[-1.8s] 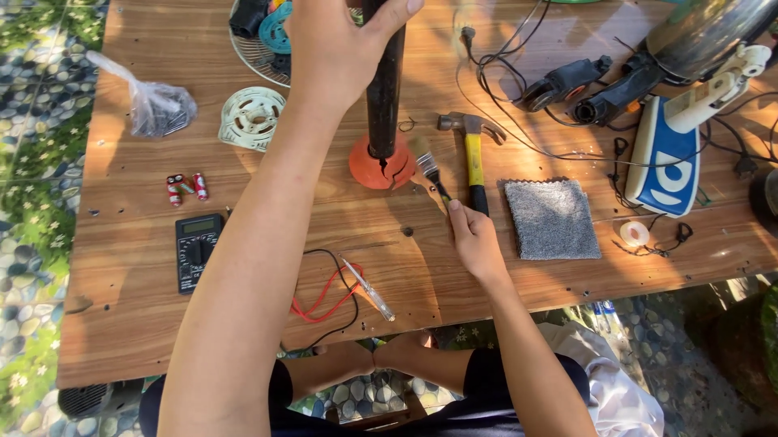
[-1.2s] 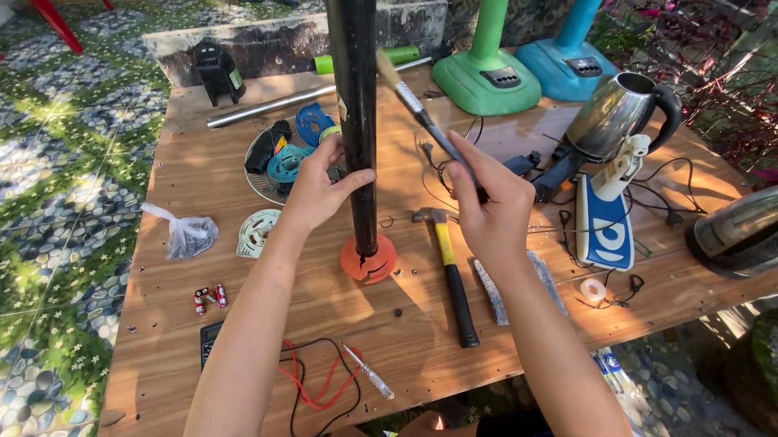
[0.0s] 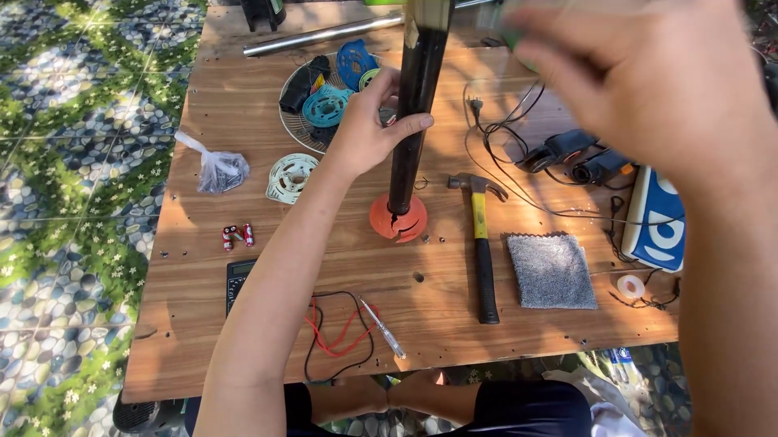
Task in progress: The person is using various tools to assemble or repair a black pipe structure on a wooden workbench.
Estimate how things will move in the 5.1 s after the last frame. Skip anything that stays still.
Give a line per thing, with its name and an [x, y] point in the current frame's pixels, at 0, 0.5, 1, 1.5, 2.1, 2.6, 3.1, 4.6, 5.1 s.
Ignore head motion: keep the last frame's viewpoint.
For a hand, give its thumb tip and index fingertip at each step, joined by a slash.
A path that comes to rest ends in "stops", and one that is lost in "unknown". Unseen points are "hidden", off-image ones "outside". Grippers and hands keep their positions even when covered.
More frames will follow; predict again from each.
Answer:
black pipe with orange cone and red end cap: [421, 79] [412, 79] [411, 83] [397, 87] [249, 206] [242, 312] [255, 320] [314, 316] [312, 314]
paintbrush with dark handle: [468, 5] [535, 62] [481, 132] [461, 179] [385, 248] [386, 269] [378, 273] [417, 280] [376, 293]
left hand: [433, 117]/[419, 86] [426, 105]/[413, 77] [426, 108]/[410, 84] [412, 108]/[402, 83] [207, 175]/[202, 177] [260, 326]/[243, 267] [287, 375]/[212, 273] [288, 318]/[242, 295] [316, 387]/[249, 297]
right hand: [512, 75]/[509, 42] [555, 57]/[542, 92] [499, 122]/[523, 144] [479, 171]/[466, 187] [394, 263]/[387, 270] [406, 281]/[403, 277] [398, 295]/[389, 288] [432, 283]/[424, 278] [411, 294]/[400, 286]

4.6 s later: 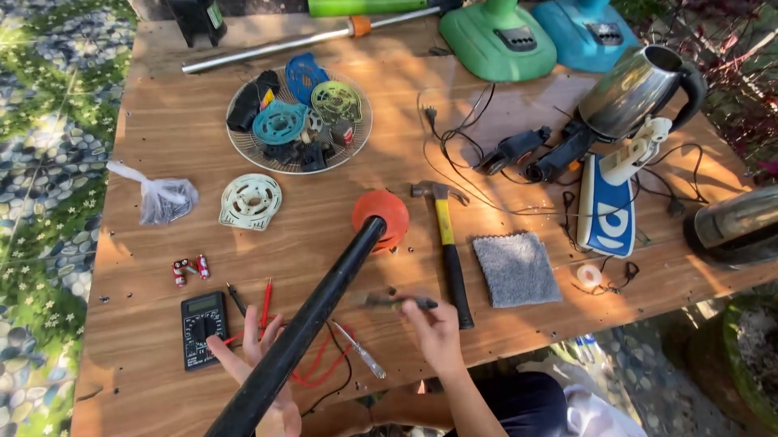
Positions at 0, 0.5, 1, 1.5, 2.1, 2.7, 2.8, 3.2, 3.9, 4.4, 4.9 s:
black pipe with orange cone and red end cap: [286, 352] [284, 351] [264, 389] [273, 385] [275, 393] [271, 396] [268, 395] [271, 395] [276, 401] [283, 395] [285, 400]
paintbrush with dark handle: [391, 300] [350, 320] [332, 364] outside [295, 415] outside [330, 433] outside [388, 318] outside [363, 367]
left hand: [257, 359]/[202, 339] [294, 432]/[211, 341] [301, 433]/[221, 336] [308, 373]/[249, 327] [314, 370]/[266, 326] [306, 367]/[272, 319] [307, 369]/[267, 324] [310, 370]/[270, 326] [316, 372]/[278, 327] [320, 367]/[277, 322] [322, 368]/[278, 325]
right hand: [407, 301]/[398, 296] [387, 317]/[375, 310] [367, 367]/[352, 348] outside/[311, 420] outside [364, 428]/[361, 420] [379, 404]/[375, 395] [384, 418]/[376, 403] [429, 323]/[422, 317] [409, 415]/[417, 421] [382, 433]/[372, 414]

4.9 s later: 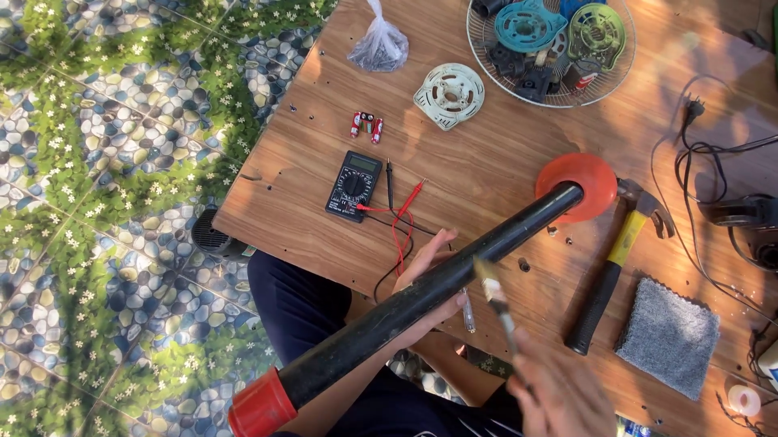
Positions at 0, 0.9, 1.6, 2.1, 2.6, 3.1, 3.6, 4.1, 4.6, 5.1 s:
black pipe with orange cone and red end cap: [418, 297] [418, 299] [418, 296] [418, 290] [420, 286] [418, 286] [417, 282] [424, 293] [429, 270] [416, 238]
paintbrush with dark handle: [507, 323] [361, 417] [412, 397] [442, 385] [462, 362] [527, 323] [491, 331] [440, 332] [527, 274] [549, 269]
left hand: [466, 296]/[448, 230] [466, 298]/[448, 233] [463, 294]/[445, 228] [463, 291]/[441, 226] [458, 289]/[431, 223] [451, 287]/[432, 223] [455, 287]/[437, 224] [459, 296]/[442, 230] [442, 274]/[427, 226] [396, 236]/[400, 236]
right hand: [491, 390]/[496, 369] outside/[469, 396] unknown

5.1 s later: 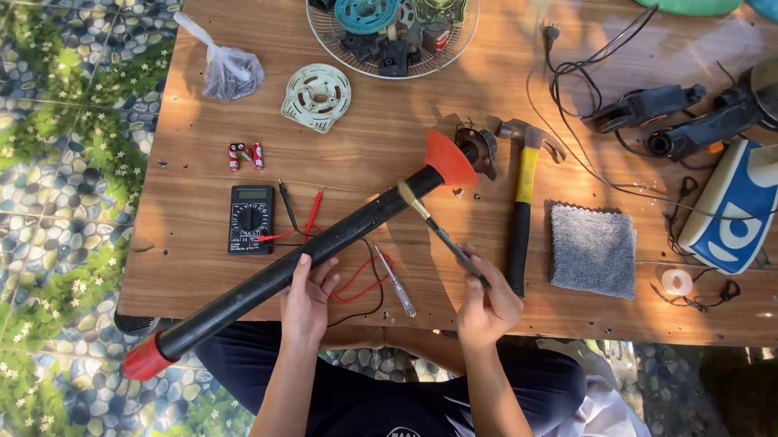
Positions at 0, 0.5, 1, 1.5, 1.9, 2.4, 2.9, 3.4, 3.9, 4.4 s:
black pipe with orange cone and red end cap: [314, 252] [316, 225] [331, 241] stops
paintbrush with dark handle: [445, 237] [434, 233] [399, 217] [445, 218] [433, 267] [470, 241] [469, 249] [461, 242] [440, 256] [334, 298]
left hand: [306, 254]/[312, 253] [306, 250]/[320, 244] [379, 341]/[391, 321] [280, 383]/[278, 346] [278, 377]/[278, 345] stops
right hand: [467, 270]/[468, 254] [445, 251]/[444, 239] [416, 253]/[413, 238] [447, 251]/[455, 251] [470, 274]/[469, 275] [493, 270]/[500, 265] [483, 271]/[488, 269] [506, 261]/[509, 260] [473, 272]/[474, 275] [372, 294]/[375, 289]

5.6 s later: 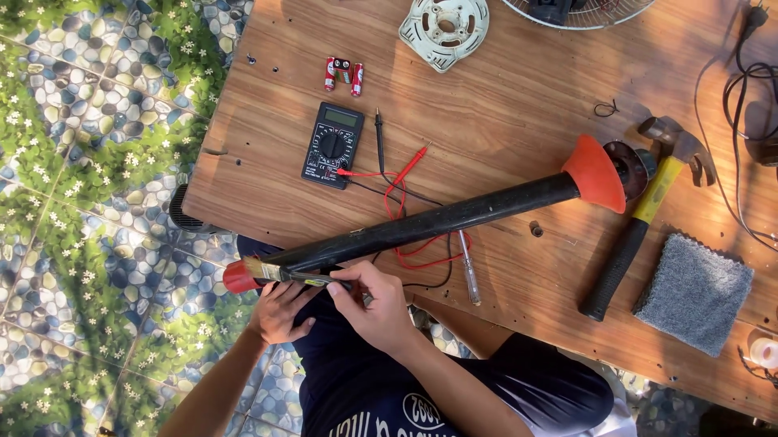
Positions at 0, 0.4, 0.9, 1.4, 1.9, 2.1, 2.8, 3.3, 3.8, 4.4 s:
paintbrush with dark handle: [304, 278] [297, 290] [343, 276] [504, 270] [391, 266] [343, 274] [418, 266] [499, 281] [562, 246] [541, 254]
right hand: [329, 290]/[327, 276] [317, 293]/[316, 282] [376, 287]/[378, 278] [517, 291]/[525, 293] [425, 288]/[427, 284] [376, 284]/[377, 283] [449, 292]/[449, 290] [553, 299]/[556, 308] [590, 286]/[587, 294] [597, 278]/[596, 287]

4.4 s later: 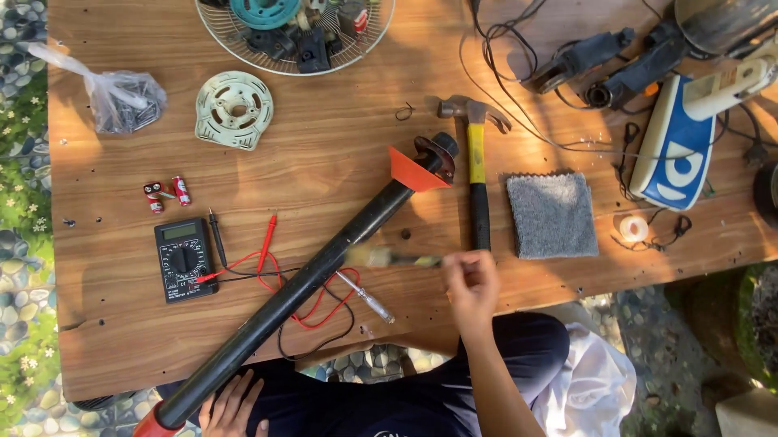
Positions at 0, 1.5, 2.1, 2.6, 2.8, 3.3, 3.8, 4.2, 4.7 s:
paintbrush with dark handle: [407, 260] [455, 209] [389, 282] [410, 241] [379, 272] [439, 230] [453, 220] [375, 267] [571, 214]
right hand: [457, 257]/[461, 264] [462, 245]/[463, 257] [449, 258]/[449, 274] [452, 252]/[454, 258] [431, 269]/[428, 270] [487, 252]/[485, 258] [482, 251]/[480, 256] [415, 278]/[419, 285] [594, 244]/[590, 248]

